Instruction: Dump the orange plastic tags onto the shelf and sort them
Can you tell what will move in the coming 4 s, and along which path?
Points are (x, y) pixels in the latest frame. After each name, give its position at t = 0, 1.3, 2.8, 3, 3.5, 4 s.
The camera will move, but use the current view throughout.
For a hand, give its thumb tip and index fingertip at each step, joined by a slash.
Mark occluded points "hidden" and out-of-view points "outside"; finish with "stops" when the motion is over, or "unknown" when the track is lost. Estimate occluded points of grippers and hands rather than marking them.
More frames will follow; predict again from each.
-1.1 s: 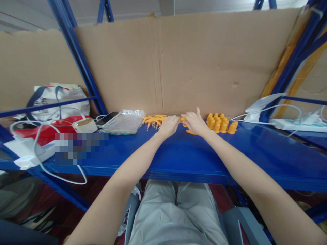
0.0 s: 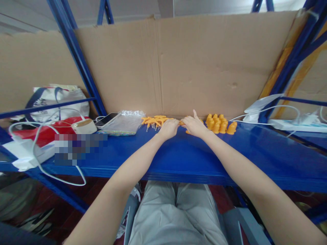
orange plastic cap: (181, 122) (181, 122) (182, 122) (183, 122) (199, 115) (209, 120)
orange T-handle corkscrew: hidden hidden (177, 124) (177, 123) (170, 128) (167, 120)
left hand: (177, 125)/(178, 126) (177, 125)/(178, 126) (179, 124)/(179, 125) (180, 124)/(182, 124) (179, 123)/(175, 127) (175, 119)/(173, 119)
right hand: (183, 125)/(180, 123) (183, 125)/(179, 123) (187, 121)/(181, 121) (187, 120)/(181, 121) (199, 115)/(196, 113) (205, 123)/(207, 123)

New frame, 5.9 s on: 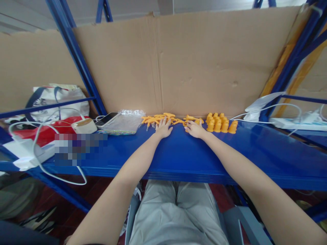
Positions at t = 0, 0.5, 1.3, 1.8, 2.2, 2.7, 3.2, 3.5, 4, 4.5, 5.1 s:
orange plastic cap: (185, 124) (186, 117) (186, 113) (185, 111) (182, 115) (183, 118) (183, 117) (183, 117) (181, 121) (184, 118) (187, 118)
left hand: (172, 127)/(171, 119) (171, 126)/(170, 119) (178, 123)/(179, 116) (181, 121)/(182, 120) (177, 121)/(177, 123) (177, 120)/(178, 121) (178, 119)/(179, 121) (179, 117)/(178, 123) (177, 119)/(175, 125) (182, 118)/(177, 125) (182, 122)/(180, 126)
right hand: (185, 126)/(183, 126) (188, 115)/(184, 118) (188, 108)/(186, 116) (188, 107)/(185, 109) (186, 110)/(186, 108) (184, 119)/(180, 116) (185, 117)/(180, 116) (185, 118)/(180, 117) (182, 122)/(178, 120) (187, 117)/(182, 118) (189, 118)/(185, 118)

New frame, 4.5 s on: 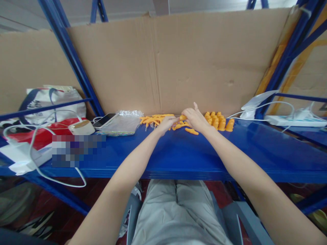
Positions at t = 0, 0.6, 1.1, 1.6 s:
orange plastic cap: (182, 118) (186, 117) (205, 118) hidden
orange T-handle corkscrew: (174, 120) (174, 122) (165, 118) (167, 113)
left hand: (180, 117)/(176, 125) (180, 121)/(178, 126) (168, 118)/(167, 118) (166, 120)/(168, 116)
right hand: (185, 117)/(180, 118) (187, 118)/(183, 117) (201, 123)/(203, 124) unknown

